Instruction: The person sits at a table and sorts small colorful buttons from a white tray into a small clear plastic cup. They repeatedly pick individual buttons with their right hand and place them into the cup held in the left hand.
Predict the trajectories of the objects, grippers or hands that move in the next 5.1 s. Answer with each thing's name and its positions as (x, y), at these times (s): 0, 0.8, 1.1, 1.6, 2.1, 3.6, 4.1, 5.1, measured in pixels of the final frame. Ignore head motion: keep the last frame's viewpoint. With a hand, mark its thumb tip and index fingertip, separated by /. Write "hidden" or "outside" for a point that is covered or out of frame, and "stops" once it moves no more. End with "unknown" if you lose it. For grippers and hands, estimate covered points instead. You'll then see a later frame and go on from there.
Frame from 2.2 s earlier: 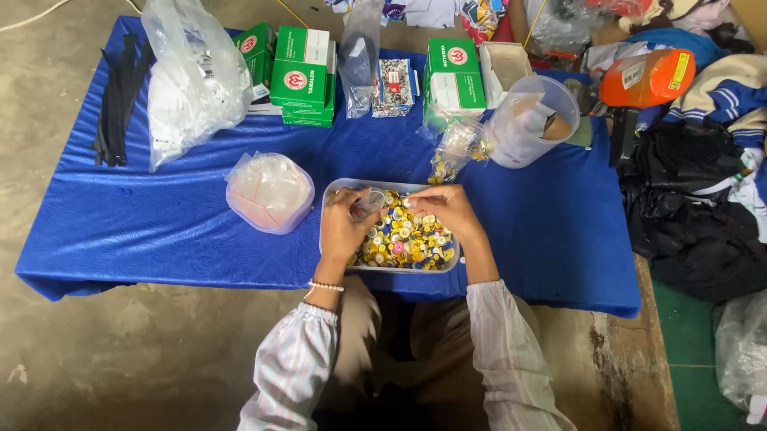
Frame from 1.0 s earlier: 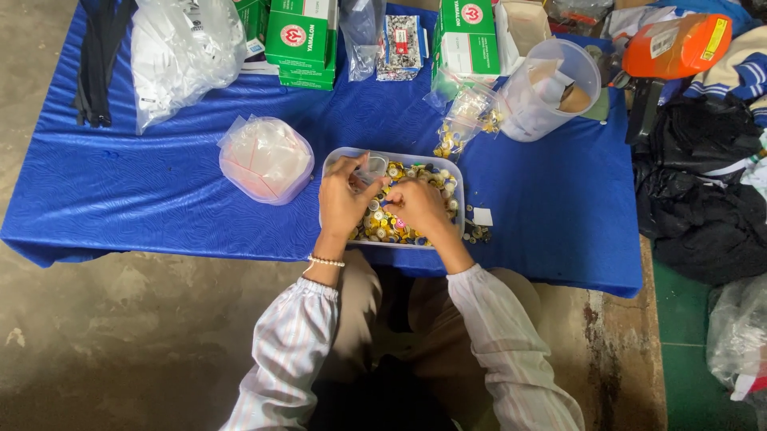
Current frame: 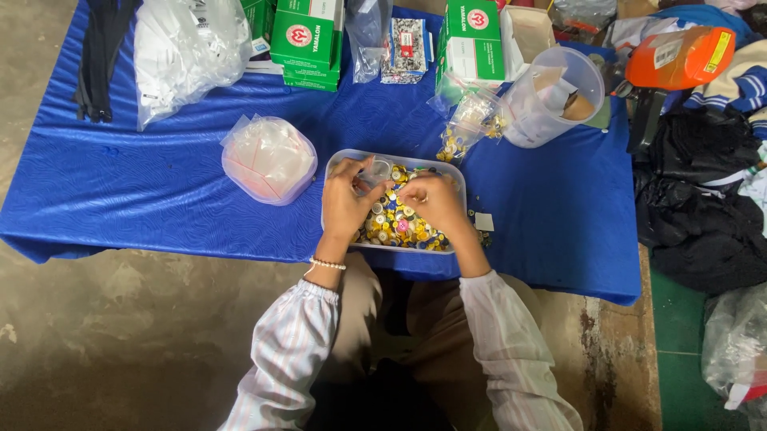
small clear plastic cup: (375, 174) (380, 178) (388, 185) (382, 180) (384, 180) (375, 171) (375, 174) (379, 176)
left hand: (388, 183)/(369, 158) (391, 191)/(377, 164) (399, 200)/(390, 171) (393, 195)/(383, 167) (394, 196)/(382, 167) (391, 180)/(372, 157) (391, 183)/(373, 158) (391, 188)/(375, 162)
right hand: (403, 199)/(398, 196) (416, 185)/(414, 185) (402, 181)/(404, 169) (411, 194)/(406, 194) (414, 162)/(412, 165) (409, 194)/(406, 189) (421, 204)/(419, 199) (409, 195)/(409, 192)

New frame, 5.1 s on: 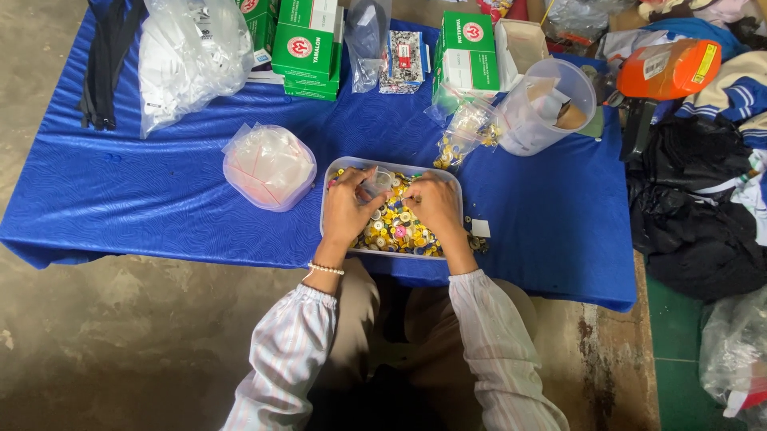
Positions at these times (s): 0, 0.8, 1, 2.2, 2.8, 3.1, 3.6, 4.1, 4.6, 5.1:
small clear plastic cup: (376, 183) (376, 184) (376, 184) (395, 198) (375, 181) (373, 181) (382, 187) (353, 164) stops
left hand: (388, 195)/(373, 169) (389, 194)/(373, 171) (389, 195)/(373, 171) (405, 211)/(400, 187) (390, 192)/(374, 168) (388, 191)/(371, 168) (391, 201)/(382, 175) (370, 173)/(347, 149) (360, 167)/(334, 147) (364, 169)/(339, 148)
right hand: (406, 202)/(406, 199) (411, 205)/(412, 199) (406, 204)/(408, 200) (403, 196)/(407, 189) (396, 210)/(394, 207) (406, 194)/(404, 189) (413, 186)/(419, 176) (411, 186)/(405, 178) (383, 197)/(378, 194) (397, 187)/(401, 177)

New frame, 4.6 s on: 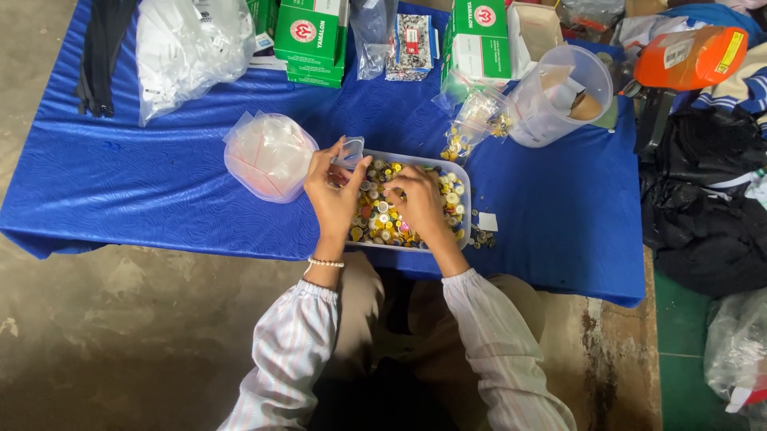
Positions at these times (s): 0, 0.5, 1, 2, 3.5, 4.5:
small clear plastic cup: (349, 152) (353, 154) (373, 166) (367, 165) (379, 170) (378, 172)
left hand: (366, 159)/(339, 137) (370, 161)/(344, 139) (391, 177)/(371, 150) (385, 176)/(365, 150) (393, 180)/(373, 155) (394, 182)/(372, 155)
right hand: (389, 189)/(383, 187) (403, 180)/(408, 169) (389, 196)/(390, 191) (415, 175)/(407, 167) (407, 196)/(403, 196) (409, 198)/(408, 196)

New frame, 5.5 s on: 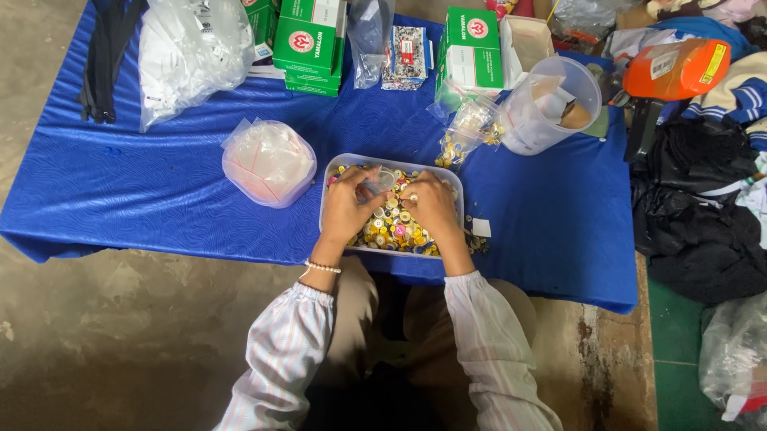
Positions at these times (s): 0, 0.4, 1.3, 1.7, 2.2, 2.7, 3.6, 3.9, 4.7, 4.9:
small clear plastic cup: (378, 182) (379, 183) (390, 194) (377, 183) (377, 184) (377, 182) (371, 180) (374, 180) (381, 190) (381, 192)
left hand: (388, 195)/(376, 168) (388, 196)/(377, 170) (397, 206)/(392, 181) (390, 194)/(378, 164) (388, 194)/(378, 167) (387, 195)/(377, 167) (382, 190)/(372, 164) (382, 192)/(370, 165) (389, 200)/(382, 172) (390, 203)/(385, 174)
right hand: (404, 203)/(402, 200) (407, 207)/(405, 202) (403, 187)/(406, 181) (404, 207)/(402, 202) (404, 200)/(403, 196) (400, 205)/(399, 201) (392, 198)/(391, 194) (382, 198)/(386, 200) (410, 191)/(407, 182) (404, 193)/(402, 182)

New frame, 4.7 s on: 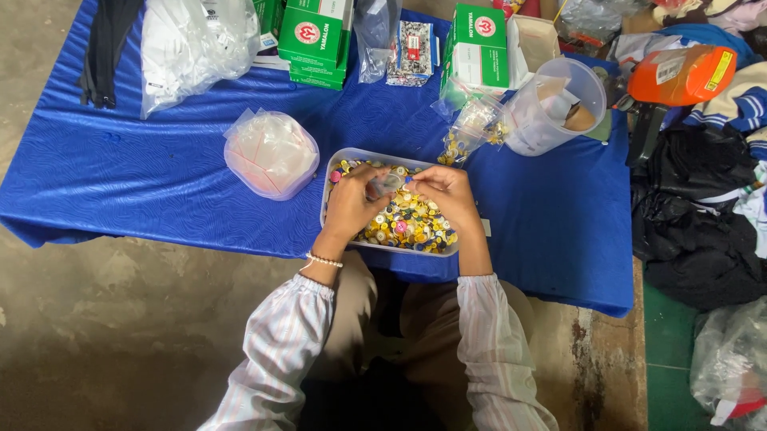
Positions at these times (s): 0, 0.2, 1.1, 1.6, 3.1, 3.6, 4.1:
right hand: (414, 187)/(411, 177) (408, 188)/(407, 178) (393, 193)/(392, 189) (413, 174)/(417, 166) (436, 186)/(430, 184) (425, 185)/(424, 182) (425, 181)/(421, 174)

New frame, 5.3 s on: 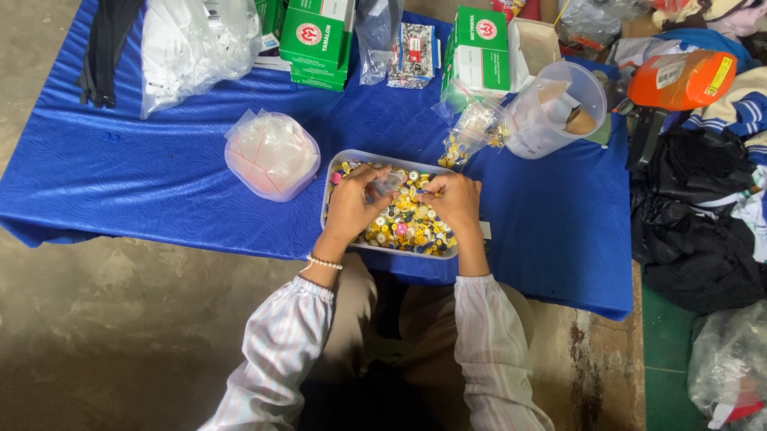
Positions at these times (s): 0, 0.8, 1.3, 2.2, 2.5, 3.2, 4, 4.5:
small blue button: (421, 193) (406, 182) hidden hidden hidden hidden hidden hidden
right hand: (422, 195)/(423, 192) (397, 192)/(398, 168) (425, 201)/(422, 195) (427, 195)/(426, 192) (431, 189)/(431, 187) (436, 183)/(436, 171) (422, 198)/(422, 196) (413, 190)/(414, 180)

